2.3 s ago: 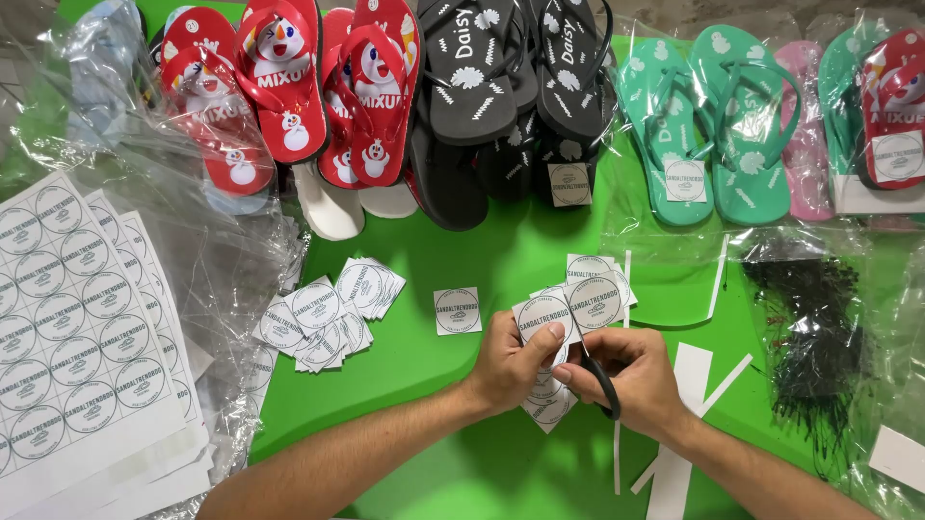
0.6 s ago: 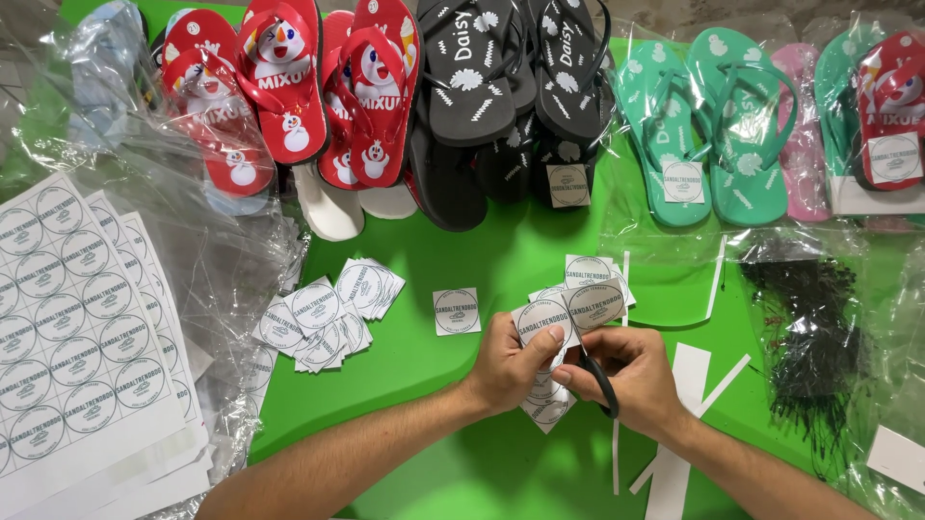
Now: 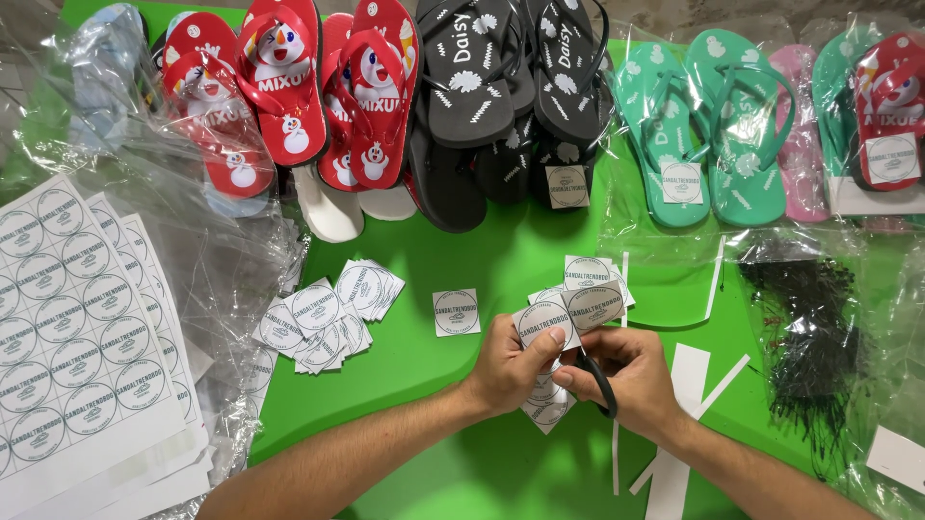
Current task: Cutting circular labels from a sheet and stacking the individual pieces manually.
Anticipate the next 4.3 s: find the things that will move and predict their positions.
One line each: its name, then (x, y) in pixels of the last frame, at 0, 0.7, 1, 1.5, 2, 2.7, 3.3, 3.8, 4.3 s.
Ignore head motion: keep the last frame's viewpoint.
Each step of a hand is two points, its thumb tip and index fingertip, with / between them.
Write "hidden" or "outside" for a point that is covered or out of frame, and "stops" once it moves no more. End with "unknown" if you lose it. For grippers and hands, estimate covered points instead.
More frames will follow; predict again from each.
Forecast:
black-handled scissors: (587, 363) (587, 363) (586, 361) (580, 342) (702, 291) (711, 327) (699, 322) (697, 331) (692, 318)
square paper label with round logo: (594, 305) (595, 307) (605, 274) stops
left hand: (561, 331)/(545, 362) (561, 332)/(543, 363) (558, 328)/(541, 363) (555, 320)/(548, 357) (546, 328)/(555, 358) (542, 323)/(554, 348) (543, 330)/(559, 348) (541, 337)/(590, 307) (540, 333)/(584, 290)
right hand: (556, 377)/(559, 357) (556, 380)/(559, 359) (554, 377)/(567, 367) (558, 351)/(575, 327) (674, 290)/(738, 240) (713, 340)/(743, 333) (716, 340)/(711, 338) (684, 356)/(699, 340) (709, 344)/(709, 341)

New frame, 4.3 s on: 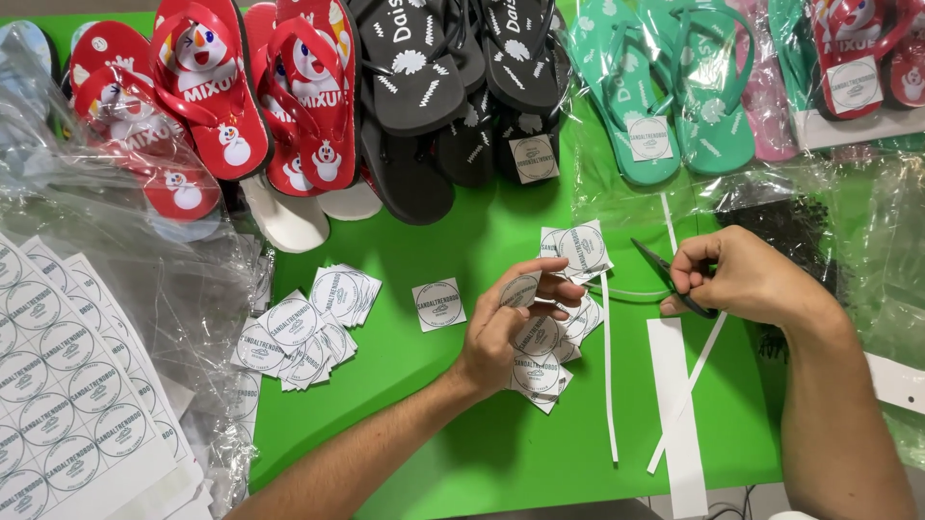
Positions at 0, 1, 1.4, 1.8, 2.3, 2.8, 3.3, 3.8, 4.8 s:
small stack of printed logo labels: (520, 290) (510, 288) (503, 281) (515, 289) (524, 294) (485, 280) (489, 276) (492, 276) (548, 310)
square paper label with round logo: (582, 247) (580, 249) (611, 250) (566, 285) hidden hidden hidden hidden hidden
square paper label with round logo: hidden (559, 248) (559, 248) (559, 248) (559, 248) (558, 251) (556, 255) (563, 278) hidden
left hand: (525, 316)/(564, 266) (514, 291)/(557, 261) (530, 313)/(543, 259) (487, 277)/(552, 265) (525, 275)/(572, 264) (497, 287)/(521, 270) (458, 243)/(511, 221) (454, 242)/(511, 254) (525, 273)/(573, 268)
right hand: (694, 299)/(694, 297) (599, 253)/(610, 241) (629, 250)/(623, 238) (583, 298)/(586, 292) (547, 325)/(576, 303) (594, 255)/(594, 245) (594, 264)/(583, 247) (611, 295)/(600, 270) (549, 331)/(551, 313)

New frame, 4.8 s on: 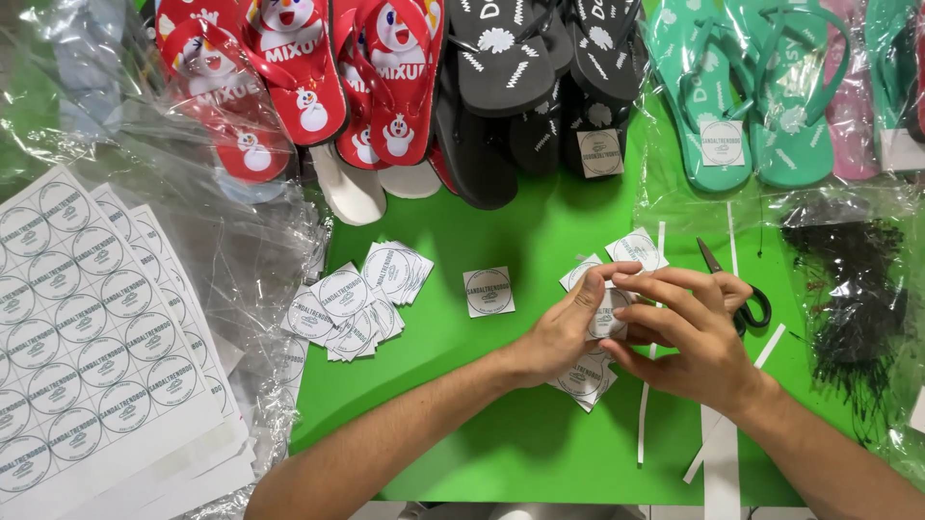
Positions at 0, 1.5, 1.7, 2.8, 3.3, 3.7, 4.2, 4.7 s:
small stack of printed logo labels: (606, 309) (603, 255) (600, 256) (617, 273) (638, 281) (632, 280) (632, 274) (593, 248)
square paper label with round logo: (636, 251) (663, 256) (658, 259) (657, 274) hidden hidden hidden hidden
left hand: (586, 269)/(631, 269) (596, 255)/(592, 255) (593, 255)/(589, 252) (612, 278)/(605, 271) (635, 290)/(645, 272) (623, 290)/(617, 240) (619, 287)/(633, 243) (581, 264)/(583, 229)
right hand: (604, 331)/(612, 312) (668, 270)/(661, 232) (659, 273)/(665, 251) (649, 297)/(668, 271) (642, 288)/(647, 264) (644, 291)/(655, 255) (646, 296)/(656, 255) (606, 332)/(622, 313)

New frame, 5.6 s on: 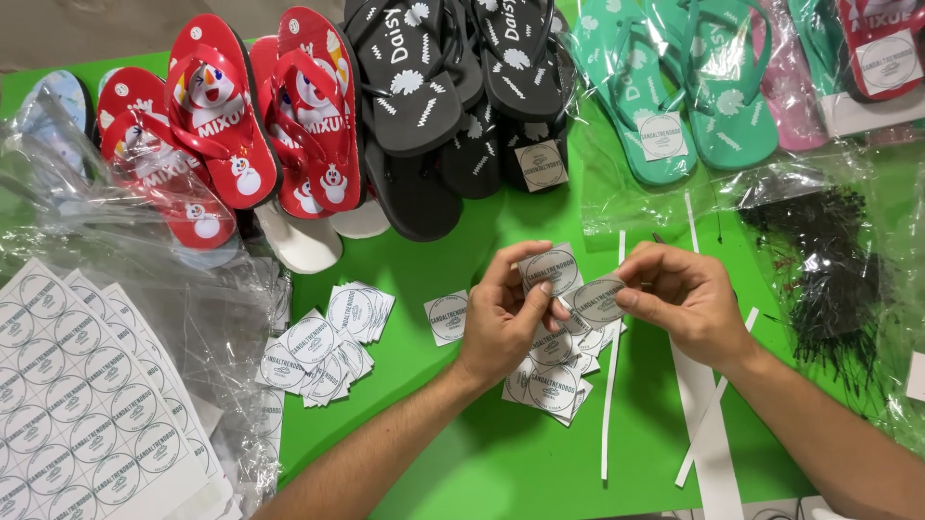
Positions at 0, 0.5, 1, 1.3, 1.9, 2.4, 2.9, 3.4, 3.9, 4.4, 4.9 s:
small stack of printed logo labels: (551, 272) (573, 290) (572, 289) (550, 274) (534, 264) (541, 268) (567, 290) (578, 292) (523, 271) (514, 266) (528, 269)
square paper label with round logo: (598, 300) (596, 281) hidden hidden hidden hidden hidden hidden hidden hidden hidden
square paper label with round logo: hidden hidden hidden hidden (575, 339) (581, 345) (592, 286) hidden hidden hidden hidden
left hand: (547, 286)/(550, 244) (567, 304)/(579, 264) (562, 298)/(577, 257) (538, 285)/(551, 247) (520, 273)/(528, 235) (524, 276)/(534, 238) (552, 298)/(575, 262) (557, 300)/(580, 263) (511, 282)/(517, 243) (503, 275)/(505, 236) (514, 277)/(521, 240)
right hand: (615, 300)/(610, 277) (608, 285)/(612, 274) (604, 282)/(608, 268) (579, 313)/(583, 308) (564, 352)/(568, 327) (595, 345)/(588, 331) (608, 291)/(627, 274) (601, 301)/(614, 279) (573, 308)/(573, 300) (551, 331)/(556, 293) (562, 327)/(566, 324)

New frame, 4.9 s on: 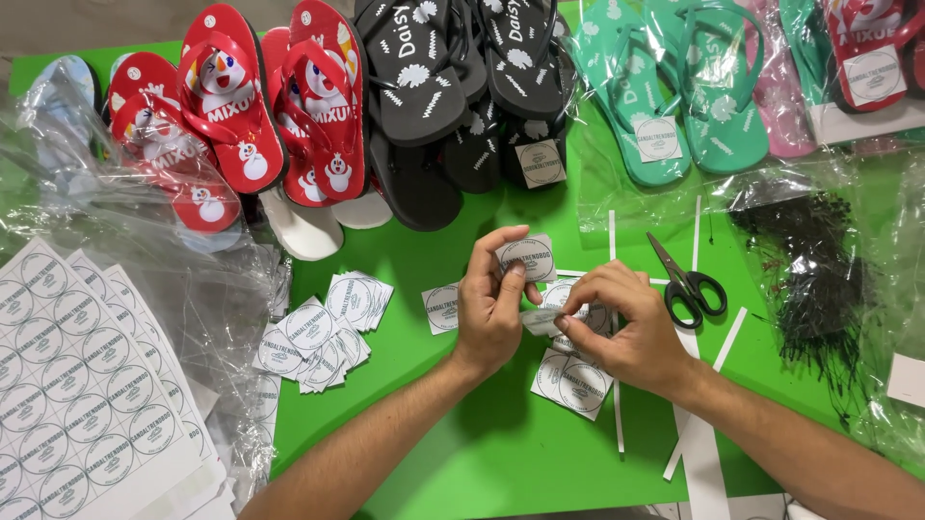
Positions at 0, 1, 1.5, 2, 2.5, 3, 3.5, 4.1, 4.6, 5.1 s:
small stack of printed logo labels: (526, 260) (549, 274) (559, 278) (573, 289) (555, 308) (558, 315) (562, 305) stops
square paper label with round logo: (546, 321) (593, 280) (582, 278) hidden hidden hidden hidden hidden hidden hidden
left hand: (512, 268)/(521, 231) (535, 281)/(556, 248) (537, 284)/(563, 252) (563, 295)/(563, 277) (572, 299)/(556, 303) (563, 281)/(573, 305) (549, 279)/(576, 302) (565, 317)/(550, 313) (558, 288)/(572, 304) (569, 315)/(573, 310)
right hand: (558, 317)/(561, 315) (605, 275)/(609, 275) (594, 272)/(605, 260) (584, 285)/(596, 261) (571, 312)/(581, 293) (550, 343)/(573, 318) (558, 330)/(572, 308) (563, 328)/(572, 308) (569, 334)/(573, 322) (568, 334)/(578, 322)

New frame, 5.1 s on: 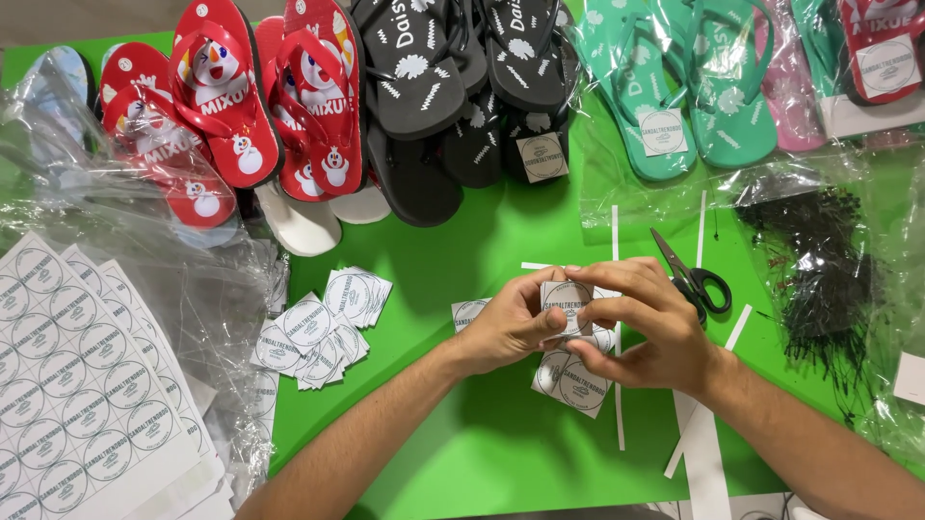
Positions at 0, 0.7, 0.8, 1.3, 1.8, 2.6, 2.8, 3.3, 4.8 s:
small stack of printed logo labels: (567, 308) (576, 304) (575, 304) (587, 303) (585, 277) (584, 279) (585, 289) (582, 304) (583, 275)
left hand: (571, 314)/(574, 308) (570, 301)/(591, 304) (570, 303)/(594, 303) (577, 297)/(591, 304) (555, 283)/(552, 276) (555, 281)/(558, 236) (561, 294)/(573, 258) (568, 305)/(586, 272) (573, 300)/(549, 225)
right hand: (569, 333)/(579, 321) (575, 331)/(588, 317) (572, 338)/(586, 317) (578, 323)/(594, 308) (601, 290)/(631, 240) (611, 275)/(617, 246) (613, 281)/(612, 251) (603, 288)/(600, 263) (608, 276)/(615, 257)

